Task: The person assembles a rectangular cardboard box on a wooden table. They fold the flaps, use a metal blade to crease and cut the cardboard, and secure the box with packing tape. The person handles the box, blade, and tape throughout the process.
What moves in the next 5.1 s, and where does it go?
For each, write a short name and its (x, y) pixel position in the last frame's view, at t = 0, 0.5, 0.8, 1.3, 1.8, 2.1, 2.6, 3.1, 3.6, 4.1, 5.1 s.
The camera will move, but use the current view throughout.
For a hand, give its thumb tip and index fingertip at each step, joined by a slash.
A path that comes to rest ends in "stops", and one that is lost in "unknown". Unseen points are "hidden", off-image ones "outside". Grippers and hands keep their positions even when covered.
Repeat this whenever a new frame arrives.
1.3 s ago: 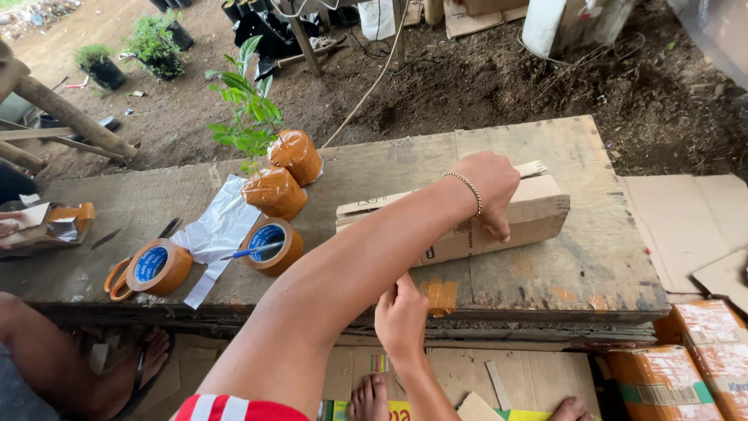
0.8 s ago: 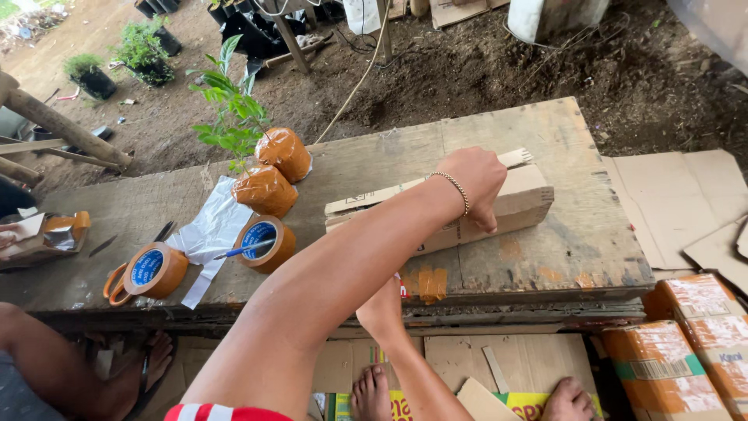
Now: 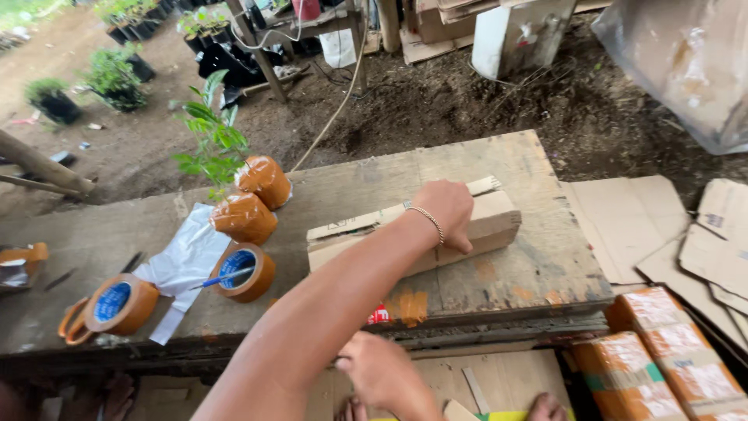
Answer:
long printed cardboard box: (415, 232) (398, 206) (351, 187) (357, 242) (356, 247) (357, 245) (365, 247) (399, 235) (400, 244) (400, 242) (422, 245)
left hand: (464, 251)/(449, 218) (440, 185)/(406, 152) (321, 133)/(315, 149) (310, 216)/(314, 235) (312, 286)/(323, 282) (385, 362)/(369, 314) (362, 291)/(380, 210) (422, 273)/(405, 199) (432, 285)/(413, 201) (420, 284)/(412, 195) (401, 285)/(415, 237)
right hand: (338, 361)/(337, 352) (517, 275)/(509, 273) (509, 257)/(499, 236) (430, 252)/(413, 244) (414, 306)/(408, 250) (424, 302)/(411, 250) (427, 322)/(419, 249) (478, 245)/(462, 212) (456, 272)/(446, 197) (459, 262)/(442, 219) (460, 166)/(459, 169)

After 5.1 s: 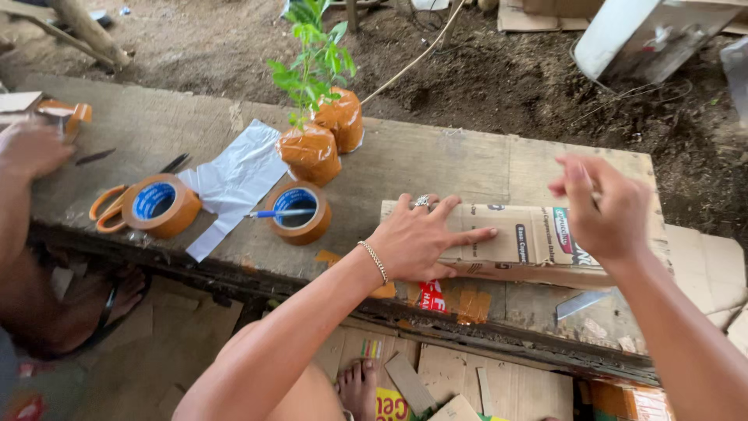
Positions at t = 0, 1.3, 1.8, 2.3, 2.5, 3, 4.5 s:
long printed cardboard box: (500, 242) (477, 228) (486, 222) (498, 224) (502, 220) (497, 224) (493, 238)
blue pen: (280, 213) (280, 213) (280, 213) (284, 207) (301, 199) (347, 176) (347, 176)
brown packing tape roll: (299, 212) (299, 212) (299, 212) (299, 212) (299, 212) (282, 206) (513, 186)
left hand: (461, 275)/(496, 231) (599, 394)/(575, 318) (581, 407)/(598, 379) (268, 214)/(273, 212) (263, 206)/(264, 212) (342, 179)/(325, 166) (494, 148)/(502, 140)
right hand: (570, 170)/(560, 171) (480, 261)/(480, 198) (490, 255)/(487, 196) (505, 258)/(496, 195) (512, 256)/(504, 194) (503, 264)/(499, 202) (671, 185)/(632, 201)

